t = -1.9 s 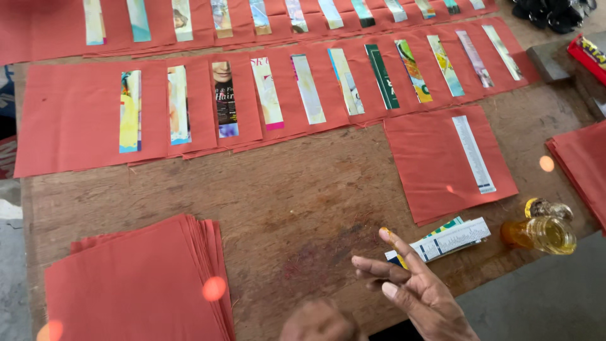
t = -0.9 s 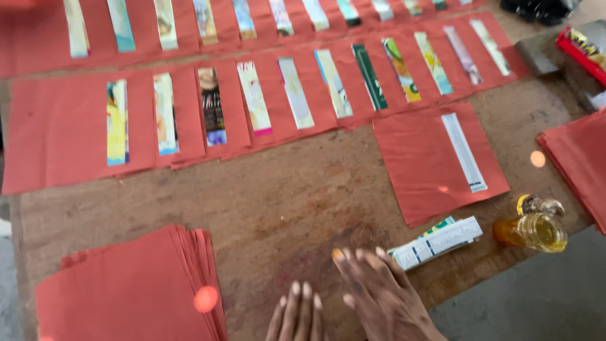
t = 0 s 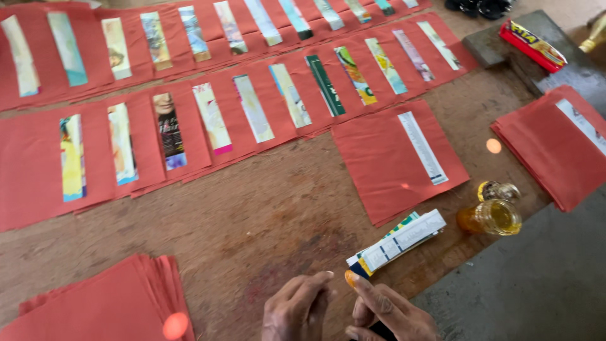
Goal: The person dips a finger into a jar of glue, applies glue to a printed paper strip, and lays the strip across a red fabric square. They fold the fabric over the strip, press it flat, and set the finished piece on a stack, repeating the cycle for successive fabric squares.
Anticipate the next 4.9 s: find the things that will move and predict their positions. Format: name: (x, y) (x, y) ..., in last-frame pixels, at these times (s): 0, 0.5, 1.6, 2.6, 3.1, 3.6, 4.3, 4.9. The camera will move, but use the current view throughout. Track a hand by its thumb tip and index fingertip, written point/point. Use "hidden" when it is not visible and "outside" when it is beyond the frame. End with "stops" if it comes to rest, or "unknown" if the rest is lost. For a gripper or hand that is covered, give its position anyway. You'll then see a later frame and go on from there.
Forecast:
white printed paper strip: (401, 242) (413, 237) (414, 236) (431, 278) (435, 278) stops
bundle of colorful paper strips: (393, 242) (409, 231) (422, 244) (403, 248) stops
left hand: (331, 286)/(327, 273) (387, 259)/(383, 239) (386, 253)/(386, 242) (403, 290)/(413, 272) (407, 287)/(417, 271) (405, 292)/(416, 278) (385, 282)/(385, 270) (376, 286)/(377, 275)
right hand: (351, 330)/(355, 276) (426, 329)/(454, 264) (479, 260)/(475, 229) (560, 323)/(597, 280) (447, 317)/(454, 262) (436, 325)/(442, 269) outside/(407, 313) (437, 303)/(450, 251)

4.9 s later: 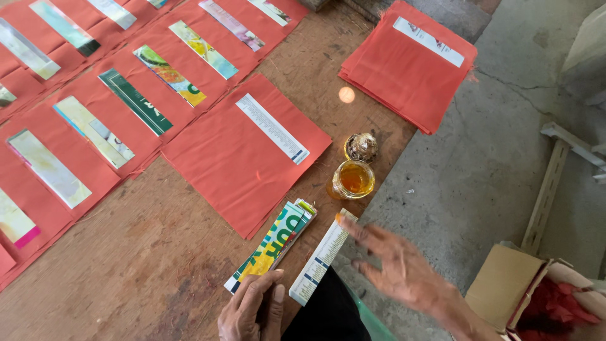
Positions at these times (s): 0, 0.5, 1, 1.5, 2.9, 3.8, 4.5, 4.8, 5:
left hand: (280, 285)/(277, 274) (281, 284)/(279, 271) (282, 282)/(281, 271) (282, 285)/(280, 272) (269, 284)/(268, 268) (264, 286)/(262, 273) stops
right hand: (353, 265)/(341, 214) (372, 258)/(363, 211) (369, 213)/(367, 188) (353, 288)/(348, 218) (341, 310)/(306, 281) (367, 269)/(331, 239) (401, 252)/(362, 216) (388, 254)/(359, 220) (382, 235)/(346, 216)

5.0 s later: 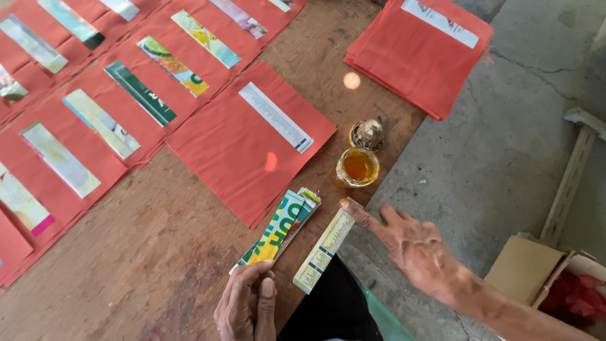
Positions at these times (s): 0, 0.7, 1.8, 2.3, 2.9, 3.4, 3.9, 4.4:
white printed paper strip: (327, 246) (327, 243) (331, 235) (323, 248) (265, 291) outside (175, 290) (200, 301)
left hand: (268, 275)/(267, 264) (302, 301)/(290, 281) (308, 293)/(304, 269) (317, 304)/(293, 266) outside outside (180, 311)/(166, 307) (235, 308)/(202, 272)
right hand: (390, 224)/(352, 206) (373, 285)/(320, 263) (318, 275)/(314, 261) (337, 270)/(325, 252) (284, 298)/(278, 291) (213, 334)/(200, 330) (202, 289)/(180, 274) (227, 290)/(215, 277)

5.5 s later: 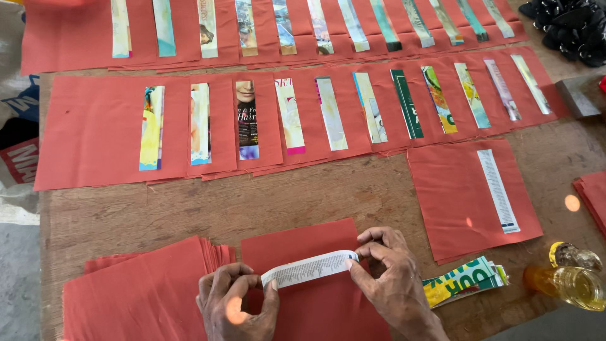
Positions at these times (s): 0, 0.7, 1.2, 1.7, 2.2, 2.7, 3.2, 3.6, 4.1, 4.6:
left hand: (274, 286)/(262, 283) (272, 283)/(263, 283) (273, 285)/(263, 284) (252, 283)/(230, 271) (266, 283)/(225, 268) stops
right hand: (350, 264)/(356, 257) (348, 264)/(355, 261) (348, 265)/(356, 260) (374, 240)/(380, 218) (365, 251)/(375, 219) (365, 253)/(374, 222) (364, 254)/(375, 224) (363, 255)/(373, 224) (301, 315)/(304, 269) (359, 281)/(374, 235)

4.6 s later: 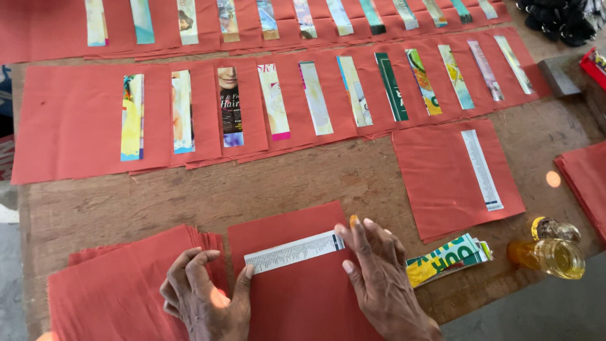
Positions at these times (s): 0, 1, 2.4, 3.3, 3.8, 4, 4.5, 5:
white printed paper strip: (294, 251) (294, 251) (294, 251) (294, 251) (294, 251) (294, 251) (294, 251) (317, 254)
red fabric square: (298, 278) (298, 278) (298, 278) (298, 278) (298, 278) (298, 278) (304, 280) (322, 288)
left hand: (254, 272)/(216, 255) (278, 293)/(242, 259) (307, 297)/(289, 259) (280, 290)/(231, 258) (279, 301)/(248, 261) (272, 275)/(226, 244) (255, 265)/(240, 251) (278, 268)/(247, 246)
right hand: (346, 263)/(360, 217) (339, 270)/(348, 224) (349, 264)/(362, 218) (342, 261)/(348, 217) (357, 262)/(359, 221) (302, 280)/(294, 240) (310, 269)/(311, 224) (338, 268)/(377, 181)

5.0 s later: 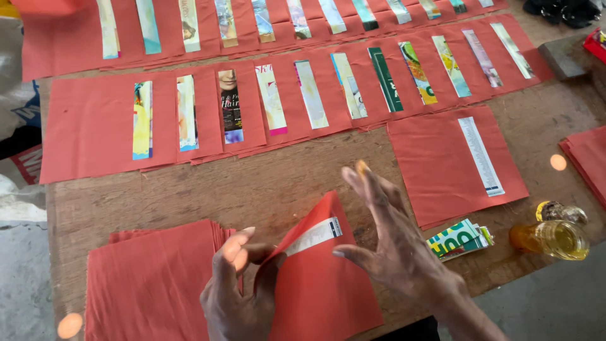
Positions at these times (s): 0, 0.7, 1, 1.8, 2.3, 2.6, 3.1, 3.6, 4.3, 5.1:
white printed paper strip: (309, 238) (299, 237) (293, 237) (338, 223) (367, 213) (386, 247) (355, 239) (433, 191) (484, 163) (478, 164)
red fabric square: (317, 272) (318, 280) (281, 263) (341, 257) (358, 242) (339, 283) (341, 262) (403, 214) (449, 176) (448, 178)
left hand: (277, 255)/(245, 234) (287, 250)/(246, 208) (232, 249)/(171, 219) (321, 235)/(296, 164) (282, 227)/(265, 200) (297, 247)/(300, 235) (280, 227)/(286, 210) (371, 168)/(366, 159) (437, 135)/(459, 128) (432, 131)/(465, 119)
right hand: (335, 254)/(366, 167) (318, 257)/(288, 161) (339, 232)/(330, 146) (357, 240)/(378, 144) (424, 204)/(453, 122) (387, 261)/(446, 125) (401, 256)/(400, 174) (470, 207)/(515, 154) (551, 193)/(583, 151) (588, 233)/outside

